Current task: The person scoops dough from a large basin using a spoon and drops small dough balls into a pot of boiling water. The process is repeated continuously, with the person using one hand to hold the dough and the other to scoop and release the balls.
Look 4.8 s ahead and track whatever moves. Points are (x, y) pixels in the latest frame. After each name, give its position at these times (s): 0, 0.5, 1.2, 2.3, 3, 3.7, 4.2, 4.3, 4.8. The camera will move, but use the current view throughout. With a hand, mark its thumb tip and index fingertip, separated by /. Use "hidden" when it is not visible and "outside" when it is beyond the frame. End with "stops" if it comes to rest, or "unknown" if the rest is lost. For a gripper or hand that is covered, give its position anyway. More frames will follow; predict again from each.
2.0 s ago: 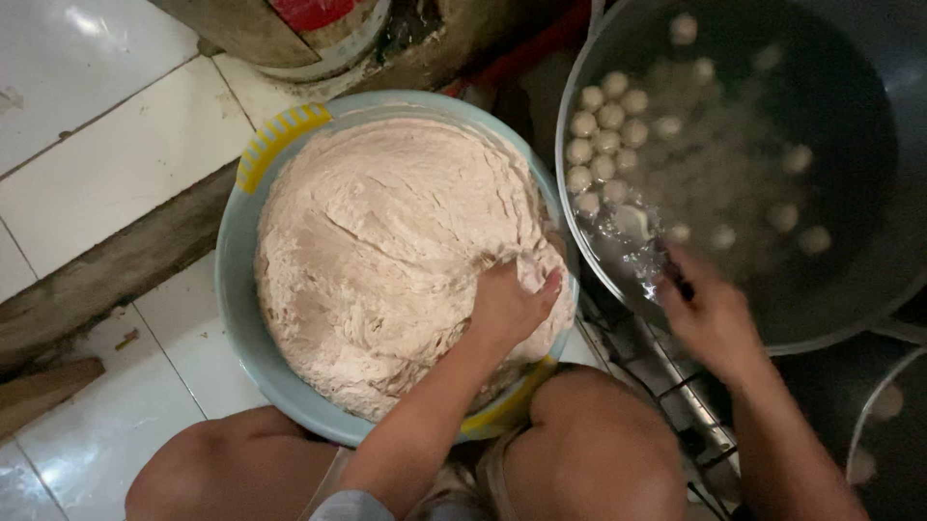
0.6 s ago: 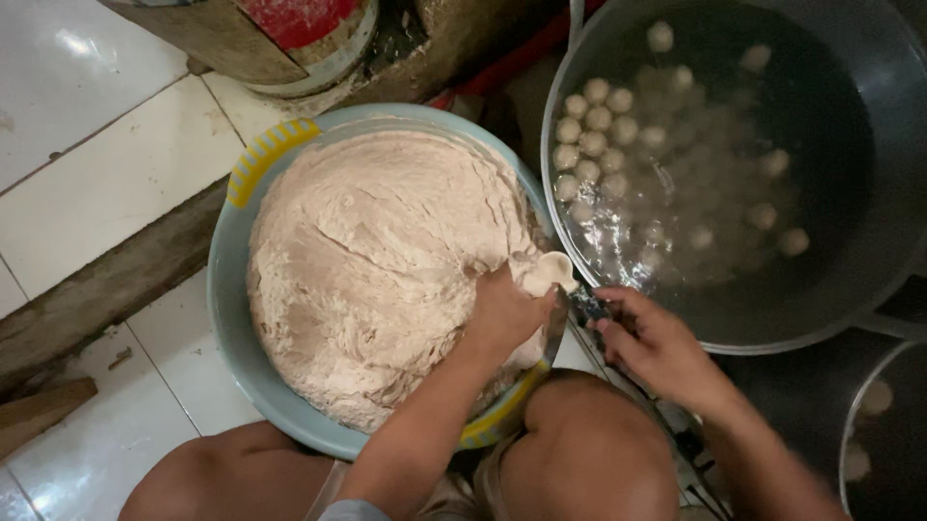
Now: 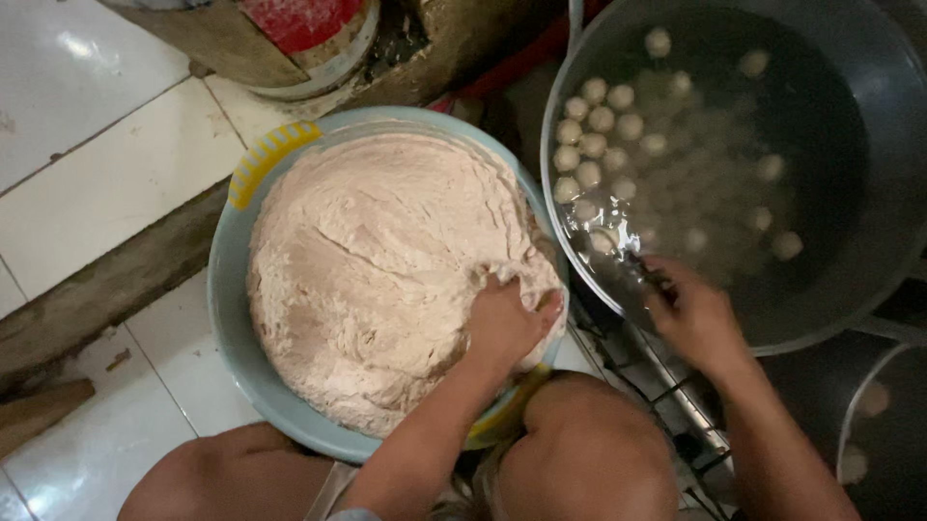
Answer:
small white spoon with black handle: (632, 263) (568, 307) (654, 240) (641, 238) (576, 303) (567, 311) (640, 242) (645, 238) (601, 281)
left hand: (557, 294)/(514, 276) (549, 293)/(543, 285) (542, 286)/(525, 276) (543, 276)/(525, 284) (552, 302)/(530, 282) (554, 298)/(547, 293) (556, 352)/(499, 333) (562, 320)/(507, 309) (546, 277)/(522, 266)
right hand: (648, 296)/(650, 259) (592, 342)/(583, 307) (663, 280)/(674, 245) (648, 268)/(656, 237) (605, 333)/(590, 300) (590, 348)/(577, 309) (652, 278)/(656, 229) (652, 275)/(657, 228) (620, 313)/(613, 290)

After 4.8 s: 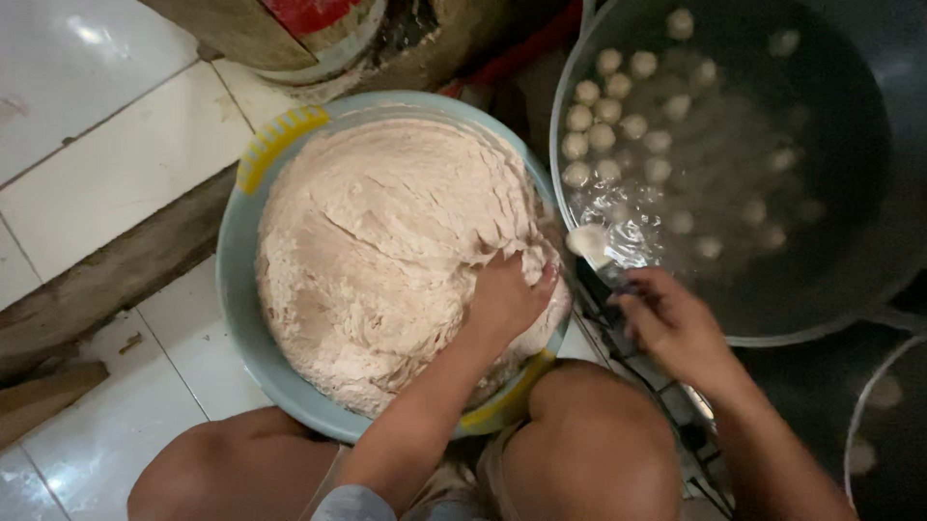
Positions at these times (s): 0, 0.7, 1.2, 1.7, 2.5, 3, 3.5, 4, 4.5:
small white spoon with black handle: (608, 271) (621, 269) (666, 248) (574, 292) (628, 263) (569, 298) (638, 229) (590, 292) (636, 263)
left hand: (553, 266)/(529, 254) (518, 228)/(498, 238) (549, 243)/(530, 244) (556, 275)/(544, 268) (556, 269)/(537, 256) (544, 279)/(531, 270) (549, 281)/(514, 260) (564, 277)/(555, 263) (562, 282)/(528, 277)
right hand: (627, 303)/(621, 280) (634, 302)/(631, 266) (670, 284)/(688, 242) (596, 327)/(592, 294) (641, 295)/(644, 267) (595, 328)/(579, 299) (651, 261)/(663, 231) (611, 328)/(607, 294) (650, 299)/(656, 262)

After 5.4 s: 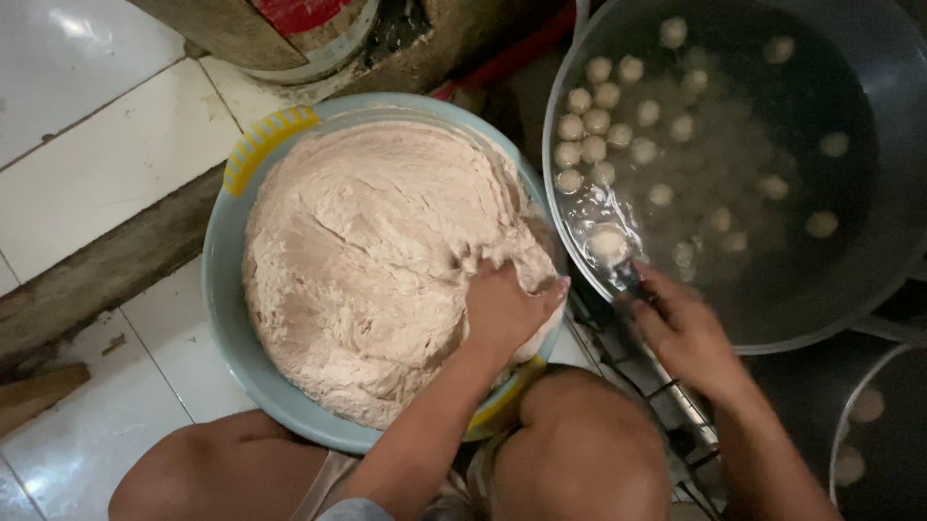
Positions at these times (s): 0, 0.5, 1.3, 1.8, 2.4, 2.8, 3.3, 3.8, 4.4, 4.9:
small white spoon with black handle: (624, 271) (571, 295) (686, 246) (657, 256) (568, 305) (640, 262) (566, 306) (640, 242) (570, 298) (632, 261)
left hand: (559, 285)/(518, 270) (551, 282)/(539, 270) (378, 104)/(306, 115) (554, 256)/(536, 245) (549, 289)/(529, 275) (556, 271)/(521, 261) (548, 287)/(529, 280) (539, 272)/(520, 283) (547, 285)/(532, 279) (553, 280)/(528, 269)
right hand: (638, 305)/(636, 261) (593, 332)/(586, 292) (688, 283)/(696, 247) (666, 292)/(672, 264) (594, 335)/(578, 306) (654, 293)/(660, 258) (591, 339)/(577, 306) (654, 283)/(664, 245) (594, 329)/(591, 301) (640, 291)/(649, 260)

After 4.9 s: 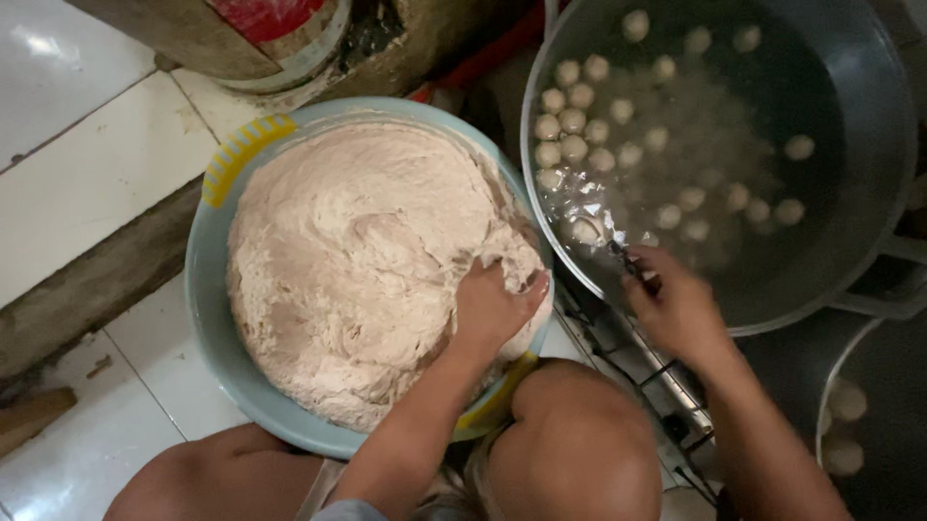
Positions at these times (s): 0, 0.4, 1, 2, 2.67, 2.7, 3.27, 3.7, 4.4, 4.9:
small white spoon with black handle: (617, 252) (562, 290) (626, 251) (654, 245) (572, 281) (571, 282) (620, 262) (564, 292) (614, 270) (576, 288)
left hand: (541, 275)/(516, 266) (538, 276)/(523, 272) (543, 279)/(519, 267) (545, 283)/(483, 261) (543, 273)/(531, 257) (545, 272)/(532, 258) (551, 278)/(504, 260) (542, 273)/(529, 266) (547, 275)/(534, 274) (540, 283)/(517, 268)
right hand: (627, 281)/(634, 250) (586, 323)/(581, 294) (636, 280)/(640, 242) (662, 274)/(673, 238) (592, 313)/(586, 276) (588, 313)/(583, 271) (635, 292)/(635, 249) (582, 323)/(578, 282) (625, 299)/(626, 264) (597, 321)/(586, 283)

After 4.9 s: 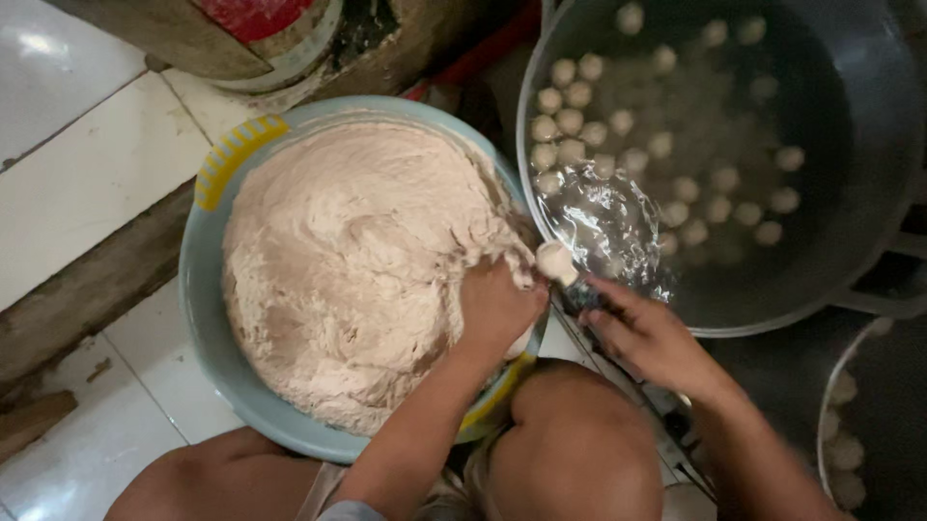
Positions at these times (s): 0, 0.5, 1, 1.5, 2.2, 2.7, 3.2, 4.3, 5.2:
small white spoon with black handle: (577, 287) (604, 270) (581, 272) (632, 241) (626, 247) (638, 243) (557, 299) (564, 298) (553, 303)
left hand: (540, 282)/(516, 267) (547, 274)/(533, 273) (540, 271)/(521, 249) (540, 263)/(529, 249) (394, 211)/(362, 214) (527, 248)/(507, 252) (540, 279)/(527, 273) (542, 281)/(518, 272) (541, 287)/(520, 282)
right hand: (597, 320)/(586, 281) (616, 300)/(617, 267) (604, 304)/(594, 270) (636, 273)/(650, 245) (633, 274)/(638, 241) (650, 280)/(659, 245) (579, 330)/(574, 296) (589, 322)/(573, 291) (583, 324)/(562, 303)

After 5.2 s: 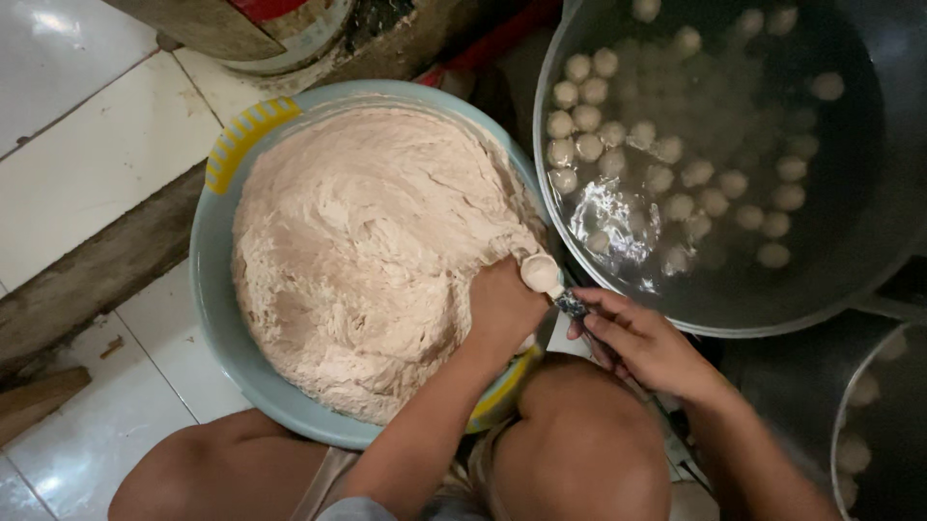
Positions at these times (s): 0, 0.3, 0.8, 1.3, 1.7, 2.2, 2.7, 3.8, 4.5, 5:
small white spoon with black handle: (562, 297) (625, 228) (651, 219) (563, 286) (639, 241) (567, 291) (652, 239) (623, 262) (626, 220) (607, 250)
left hand: (551, 280)/(530, 274) (544, 301)/(491, 288) (544, 259)/(531, 250) (546, 261)/(532, 259) (556, 265)/(540, 259) (551, 271)/(531, 265) (558, 268)/(538, 259) (557, 269)/(544, 263) (547, 285)/(521, 248) (554, 260)/(541, 261)
right hand: (592, 319)/(571, 296) (629, 262)/(634, 214) (657, 257)/(666, 230) (588, 319)/(576, 283) (645, 267)/(648, 226) (591, 321)/(574, 289) (659, 272)/(666, 235) (633, 295)/(627, 263) (629, 252)/(635, 209) (626, 277)/(621, 257)

